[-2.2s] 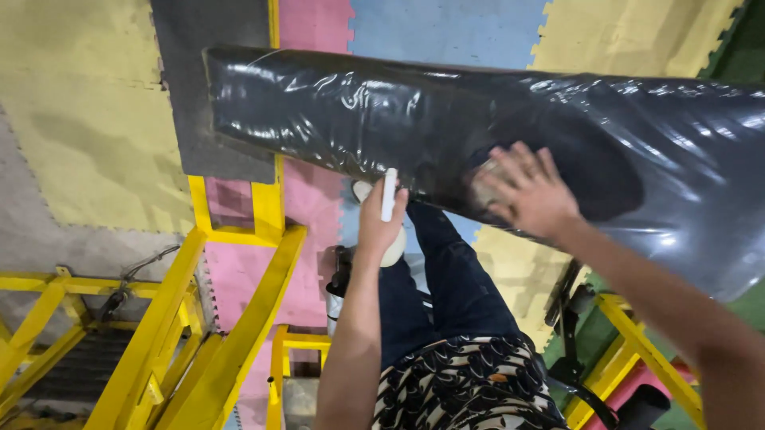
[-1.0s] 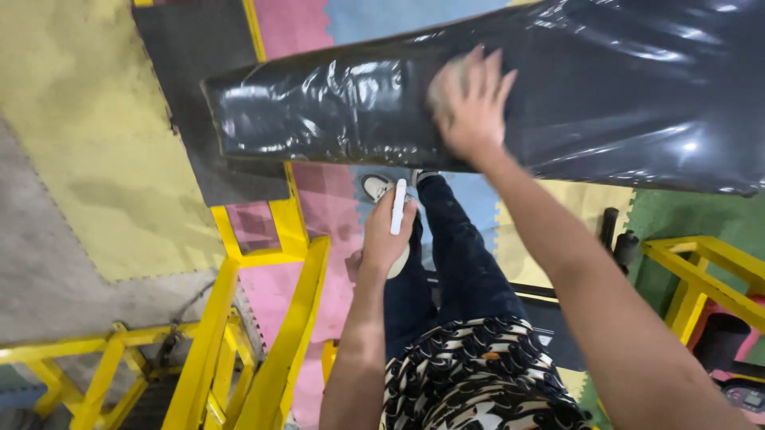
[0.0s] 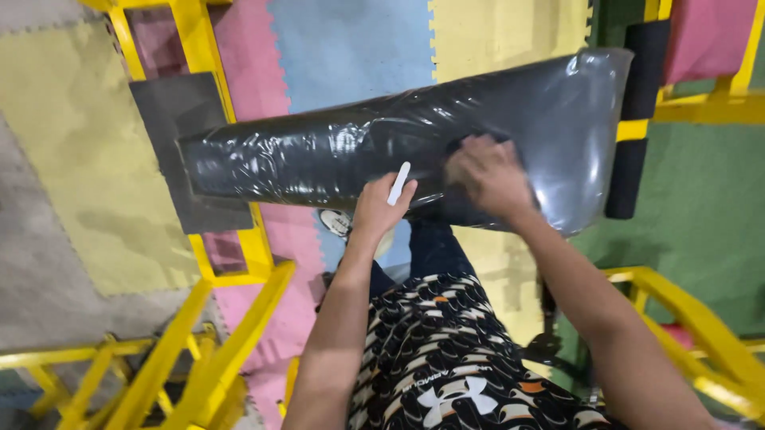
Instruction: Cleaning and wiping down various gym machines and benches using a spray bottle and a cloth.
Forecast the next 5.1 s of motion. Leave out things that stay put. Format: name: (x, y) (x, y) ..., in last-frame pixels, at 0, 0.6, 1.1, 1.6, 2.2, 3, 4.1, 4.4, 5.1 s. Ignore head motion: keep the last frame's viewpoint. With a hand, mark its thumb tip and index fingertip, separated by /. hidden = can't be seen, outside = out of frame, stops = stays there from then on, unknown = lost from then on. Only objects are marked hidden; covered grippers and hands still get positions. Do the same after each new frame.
white spray bottle: (393, 203) (418, 193) (410, 197) (419, 204) (461, 197) (366, 268) (384, 275) (435, 251) (540, 221)
dark and beige cleaning cloth: (473, 159) (457, 97) (434, 92) (518, 61) (574, 94) (414, 157) (521, 211) (543, 146) (575, 129)
left hand: (414, 182)/(403, 184) (436, 171)/(421, 162) (423, 170)/(409, 163) (434, 168)/(421, 162) (492, 170)/(479, 157) (388, 246)/(380, 232) (408, 262)/(406, 240) (458, 245)/(453, 228) (558, 212)/(550, 192)
right hand: (467, 188)/(460, 157) (438, 114)/(442, 86) (418, 78)/(436, 80) (509, 59)/(522, 54) (555, 110)/(576, 72) (402, 175)/(401, 146) (502, 224)/(506, 199) (522, 157)/(552, 130) (562, 142)/(590, 116)

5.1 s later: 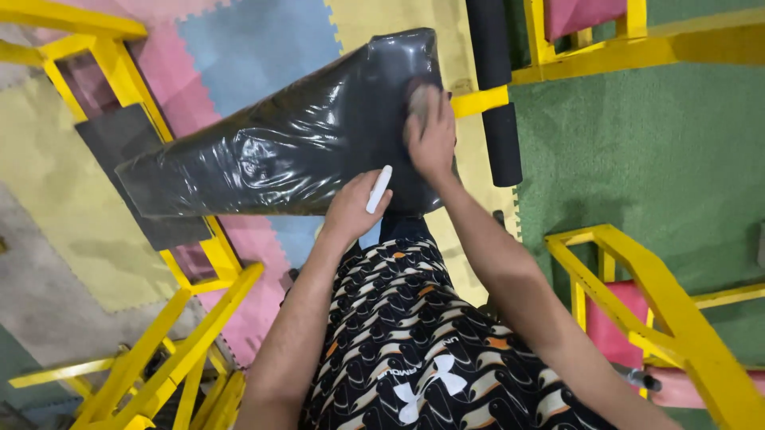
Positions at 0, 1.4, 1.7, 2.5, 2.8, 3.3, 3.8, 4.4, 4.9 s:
white spray bottle: (375, 203) (341, 164) (350, 164) (433, 175) (435, 178) (403, 183) (284, 244) (186, 349) (145, 361)
dark and beige cleaning cloth: (422, 103) (326, 79) (385, 36) (486, 111) (460, 118) (499, 110) (341, 151) (197, 276) (138, 280)
left hand: (389, 192)/(383, 172) (351, 138)/(337, 122) (361, 139)/(349, 122) (454, 158)/(446, 141) (456, 160)/(447, 144) (424, 163)/(414, 142) (284, 211)/(278, 201) (160, 330)/(157, 320) (118, 349)/(121, 341)
right hand: (413, 118)/(432, 87) (324, 101)/(315, 72) (380, 61)/(381, 20) (477, 132)/(466, 108) (451, 141)/(442, 127) (509, 119)/(500, 99) (356, 155)/(337, 137) (209, 272)/(186, 267) (144, 277)/(126, 274)

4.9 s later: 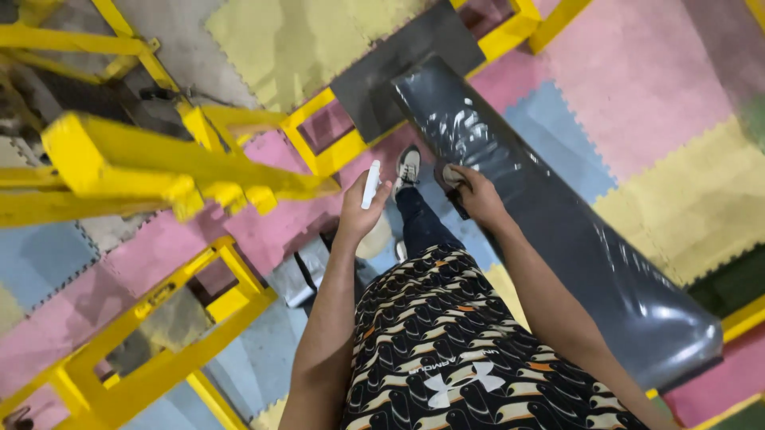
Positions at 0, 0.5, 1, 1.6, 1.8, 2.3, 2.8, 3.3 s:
white spray bottle: (373, 209) (374, 60) outside outside outside outside outside outside
dark and beige cleaning cloth: (452, 179) (472, 50) outside outside outside outside outside outside
left hand: (389, 185)/(383, 177) (393, 43)/(391, 22) outside outside outside outside outside outside
right hand: (462, 187)/(454, 166) (477, 56)/(475, 31) outside outside outside outside outside outside

